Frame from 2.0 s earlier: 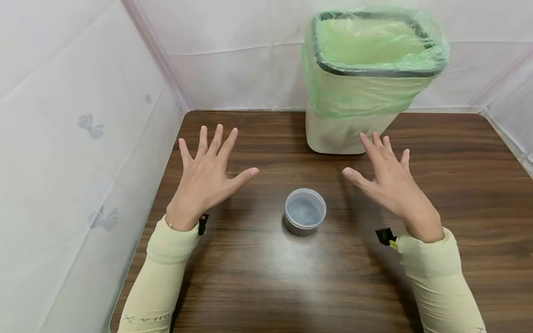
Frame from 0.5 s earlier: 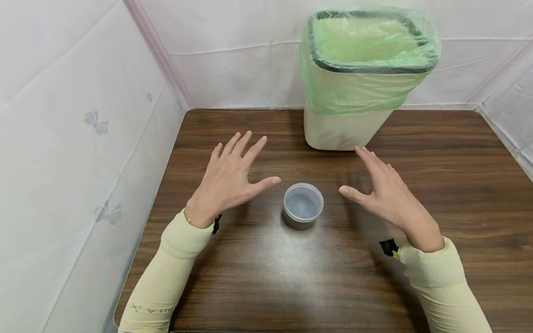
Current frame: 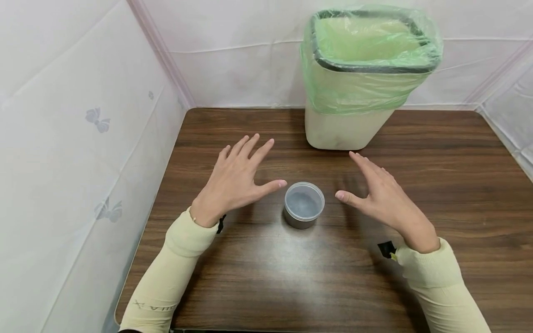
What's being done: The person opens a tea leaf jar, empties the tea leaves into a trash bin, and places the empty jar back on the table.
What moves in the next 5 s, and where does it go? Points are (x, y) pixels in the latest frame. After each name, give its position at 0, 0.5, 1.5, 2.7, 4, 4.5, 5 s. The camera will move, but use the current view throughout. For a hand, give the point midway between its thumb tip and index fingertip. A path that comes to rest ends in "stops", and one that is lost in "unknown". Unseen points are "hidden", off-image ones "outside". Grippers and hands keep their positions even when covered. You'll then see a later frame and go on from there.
clear plastic jar of tea leaves: (303, 210) (303, 210) (303, 210) (303, 210) (303, 210) (326, 203) (329, 202)
clear round jar lid: (305, 201) (305, 201) (305, 201) (305, 201) (308, 200) (313, 195) (317, 194)
left hand: (272, 162) (277, 165) (295, 176) (308, 188) (316, 202) (321, 197) (324, 195)
right hand: (338, 174) (333, 178) (332, 187) (325, 195) (314, 203) stops

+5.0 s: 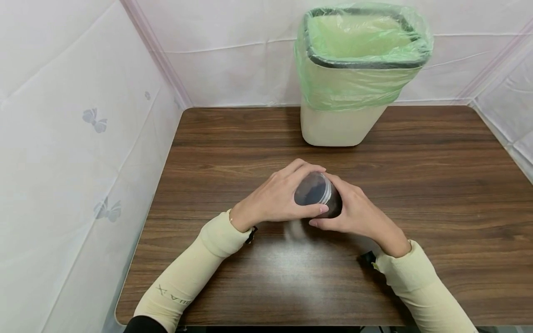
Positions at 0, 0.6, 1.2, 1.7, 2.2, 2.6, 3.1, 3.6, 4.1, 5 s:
clear plastic jar of tea leaves: (324, 197) (327, 200) (329, 209) (327, 201) (328, 199) (329, 199) (333, 204) (332, 219) (330, 207) (332, 210)
clear round jar lid: (312, 190) (316, 196) (319, 201) (319, 191) (319, 188) (319, 188) (323, 194) (324, 206) (320, 196) (322, 202)
left hand: (319, 190) (327, 195) (330, 201) (327, 187) (327, 182) (330, 183) (335, 190) (339, 209) (333, 194) (338, 205)
right hand: (307, 199) (309, 205) (310, 215) (311, 201) (314, 196) (313, 198) (312, 208) (314, 220) (310, 209) (315, 216)

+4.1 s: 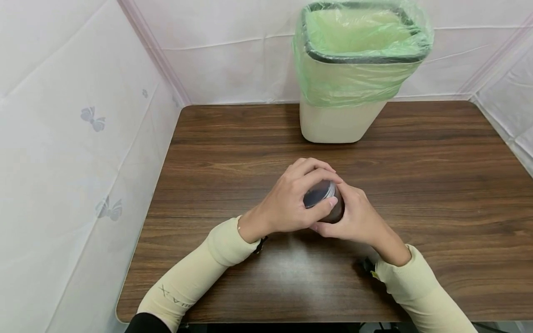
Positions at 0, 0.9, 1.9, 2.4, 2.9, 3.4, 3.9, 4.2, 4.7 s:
clear round jar lid: (319, 193) (320, 200) (318, 198) (317, 195) (316, 194) (310, 188) (304, 184) stops
left hand: (331, 191) (336, 202) (331, 197) (328, 195) (327, 193) (321, 184) (317, 181) stops
right hand: (309, 206) (314, 213) (311, 208) (311, 205) (312, 206) (314, 206) (318, 204) (319, 203) (322, 201)

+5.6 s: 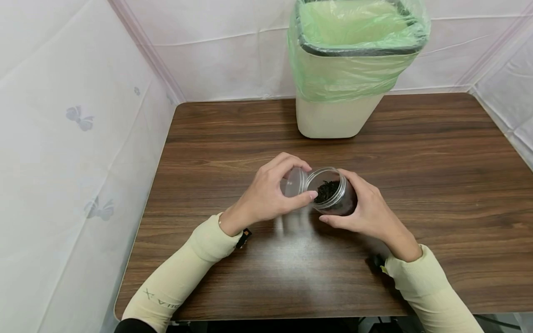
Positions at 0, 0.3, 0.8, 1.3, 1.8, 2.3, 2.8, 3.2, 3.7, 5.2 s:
clear plastic jar of tea leaves: (331, 192) (333, 192) (336, 189) (339, 188) (341, 186) (343, 186) (346, 186) (347, 186) (350, 183) (369, 166)
clear round jar lid: (293, 182) (294, 183) (293, 185) (292, 188) (291, 190) (288, 196) (285, 206) stops
left hand: (307, 184) (306, 184) (304, 188) (299, 193) (296, 197) (290, 203) (286, 207) (284, 211) (290, 192) (288, 151)
right hand: (322, 195) (323, 194) (328, 192) (332, 189) (336, 188) (337, 189) (340, 188) (340, 188) (343, 186) (368, 166)

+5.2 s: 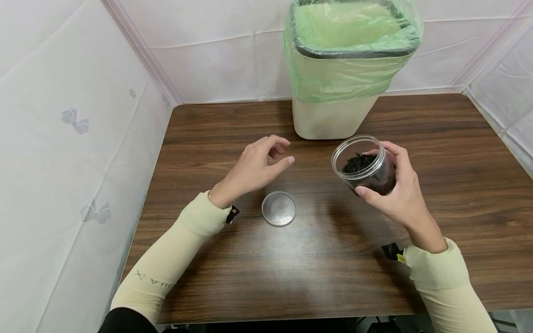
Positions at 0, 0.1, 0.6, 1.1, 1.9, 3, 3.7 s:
clear plastic jar of tea leaves: (364, 166) (365, 165) (370, 157) (381, 144) (399, 127) (414, 112) (413, 103)
left hand: (285, 153) (285, 151) (285, 143) (286, 132) (287, 114) (286, 90) (281, 76)
right hand: (363, 167) (364, 165) (369, 158) (379, 144) (398, 124) (416, 109) (419, 103)

